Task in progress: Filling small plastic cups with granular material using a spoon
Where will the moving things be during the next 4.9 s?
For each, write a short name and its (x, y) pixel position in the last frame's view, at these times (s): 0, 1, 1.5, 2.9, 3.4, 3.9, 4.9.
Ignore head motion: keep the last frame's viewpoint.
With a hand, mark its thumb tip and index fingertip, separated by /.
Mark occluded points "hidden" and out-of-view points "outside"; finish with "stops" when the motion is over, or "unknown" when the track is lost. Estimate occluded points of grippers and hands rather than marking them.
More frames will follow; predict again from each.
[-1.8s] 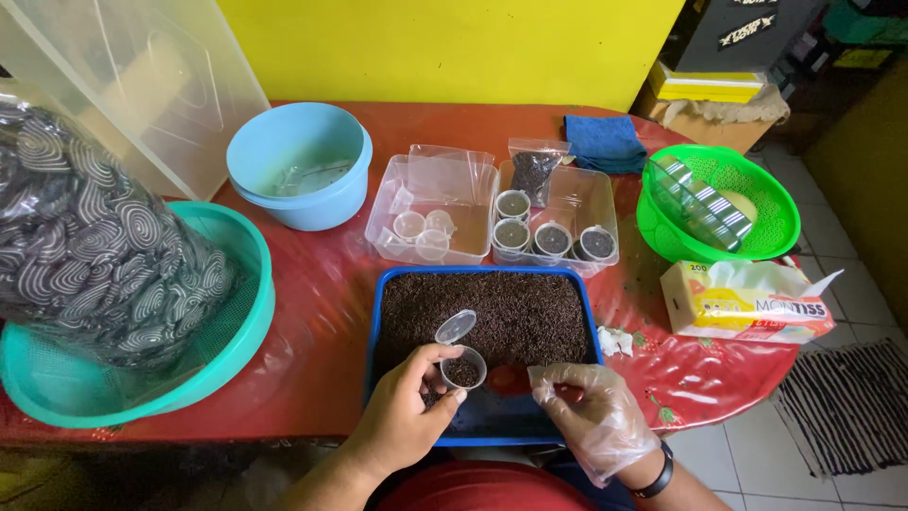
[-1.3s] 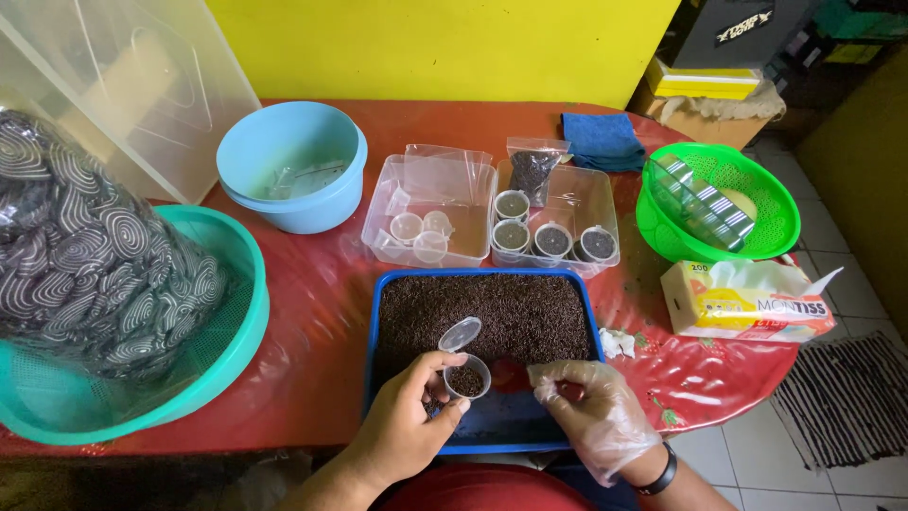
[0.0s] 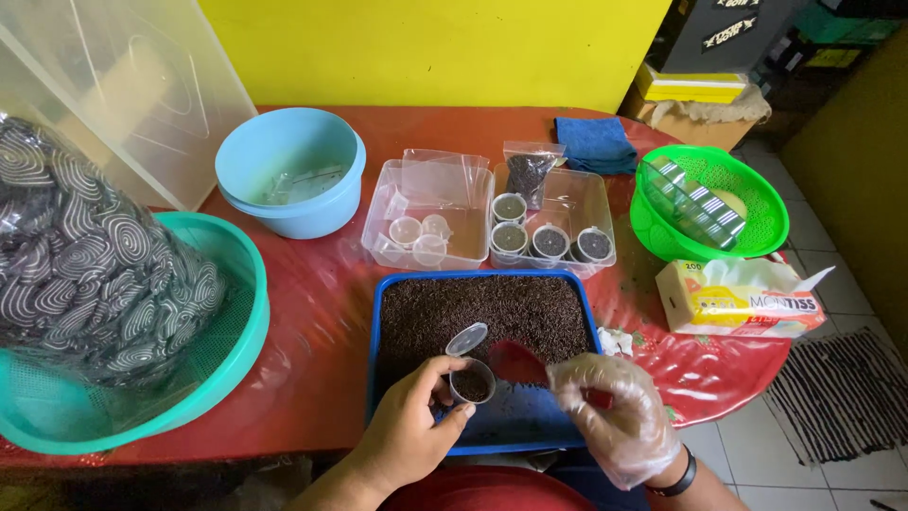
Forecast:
right hand: (566, 391)/(563, 387) (561, 377)/(556, 367) (548, 386)/(545, 382) (539, 384)/(538, 383) (566, 390)/(555, 385) (543, 378)/(536, 378) (560, 378)/(555, 378)

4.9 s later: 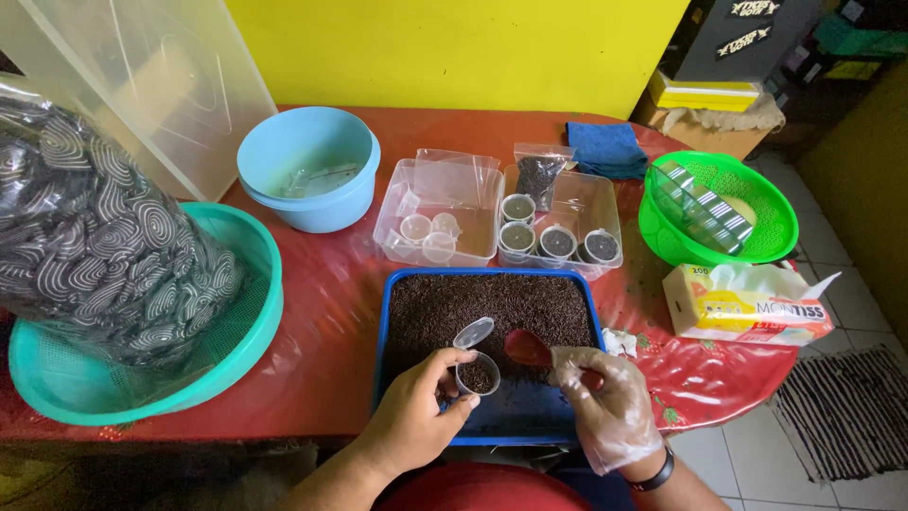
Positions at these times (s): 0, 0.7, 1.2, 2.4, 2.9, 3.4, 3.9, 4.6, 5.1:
red plastic spoon: (536, 352) (526, 364) (531, 364) (524, 360) (529, 362) (536, 351) (537, 369) (527, 357) (523, 387)
right hand: (562, 372)/(558, 373) (545, 369)/(541, 364) (552, 373)/(545, 367) (544, 375)/(535, 365) (559, 379)/(550, 378) (567, 369)/(558, 365) (560, 387)/(556, 379) (556, 377)/(552, 385) (544, 390)/(544, 404)

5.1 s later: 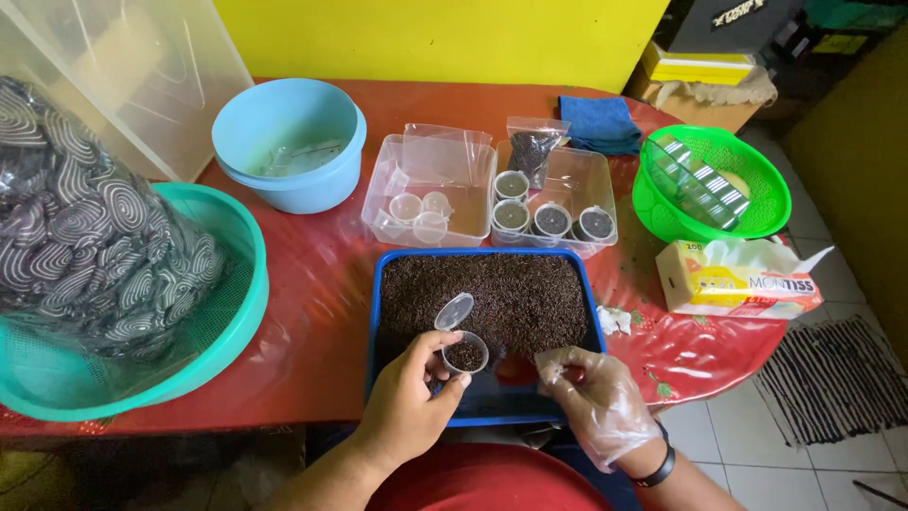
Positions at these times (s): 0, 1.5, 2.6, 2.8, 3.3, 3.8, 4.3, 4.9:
red plastic spoon: (522, 369) (511, 364) (517, 368) (508, 366) (527, 336) (525, 365) (523, 345) (522, 356)
right hand: (544, 372)/(543, 386) (530, 368)/(529, 380) (542, 373)/(535, 379) (525, 371)/(521, 376) (561, 353)/(550, 357) (554, 366)/(543, 361) (554, 349)/(546, 354) (543, 358)/(541, 366)

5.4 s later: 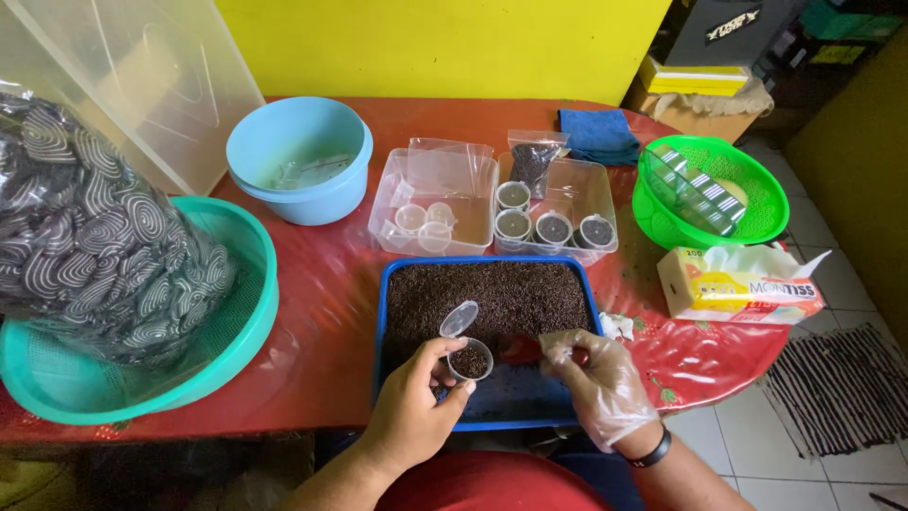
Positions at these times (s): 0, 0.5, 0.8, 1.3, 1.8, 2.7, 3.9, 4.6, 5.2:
red plastic spoon: (526, 349) (532, 348) (517, 373) (525, 366) (510, 340) (517, 366) (512, 381) (500, 380) (518, 347)
right hand: (550, 351)/(544, 355) (560, 357)/(554, 366) (532, 367)/(527, 375) (522, 351)/(519, 356) (548, 364)/(539, 373) (527, 353)/(519, 353) (538, 369)/(527, 377) (522, 372)/(512, 367) (550, 350)/(538, 351)

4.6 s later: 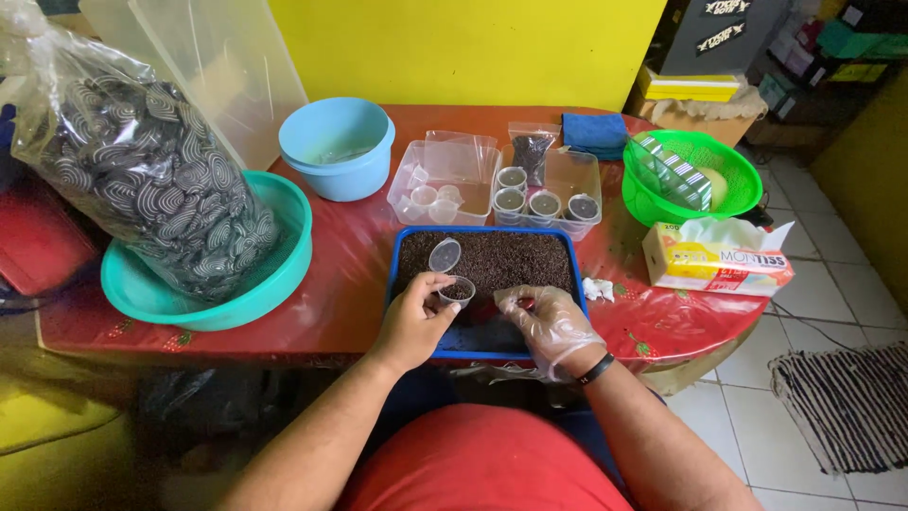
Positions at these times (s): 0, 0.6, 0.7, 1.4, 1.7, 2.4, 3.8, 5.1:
red plastic spoon: (487, 311) (503, 285) (495, 289) (498, 312) (501, 304) (513, 283) (539, 318) (511, 307)
right hand: (504, 303)/(498, 302) (529, 286)/(520, 291) (517, 294)/(512, 296) (512, 295)/(508, 301) (518, 294)/(508, 293) (541, 281)/(532, 282) (545, 288)/(538, 300) (517, 287)/(514, 289)

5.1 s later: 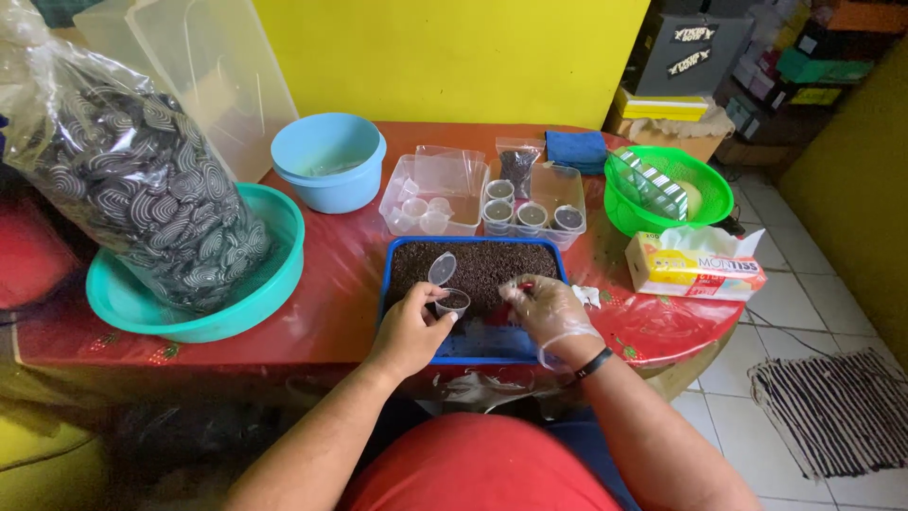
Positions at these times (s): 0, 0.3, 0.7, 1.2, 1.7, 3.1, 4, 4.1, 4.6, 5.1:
small clear plastic cup with hinged lid: (451, 302) (451, 302) (451, 301) (446, 296) (447, 297) (404, 281) (391, 290) (390, 290) (409, 289) (438, 295)
red plastic spoon: (499, 314) (496, 310) (488, 311) (484, 309) (495, 303) (484, 325) (466, 308) (477, 302) (490, 307) (511, 324)
left hand: (450, 317)/(440, 298) (449, 317)/(440, 299) (449, 317)/(439, 298) (444, 311)/(435, 292) (445, 314)/(436, 293) (404, 295)/(393, 277) (394, 305)/(381, 283) (393, 304)/(382, 283) (413, 306)/(403, 282) (443, 312)/(430, 290)
right hand: (505, 294)/(502, 296) (500, 287)/(497, 290) (497, 290)/(491, 291) (496, 283)/(491, 287) (513, 278)/(506, 278) (493, 300)/(491, 312) (474, 289)/(470, 288) (488, 278)/(483, 279) (504, 285)/(497, 284) (523, 299)/(518, 303)

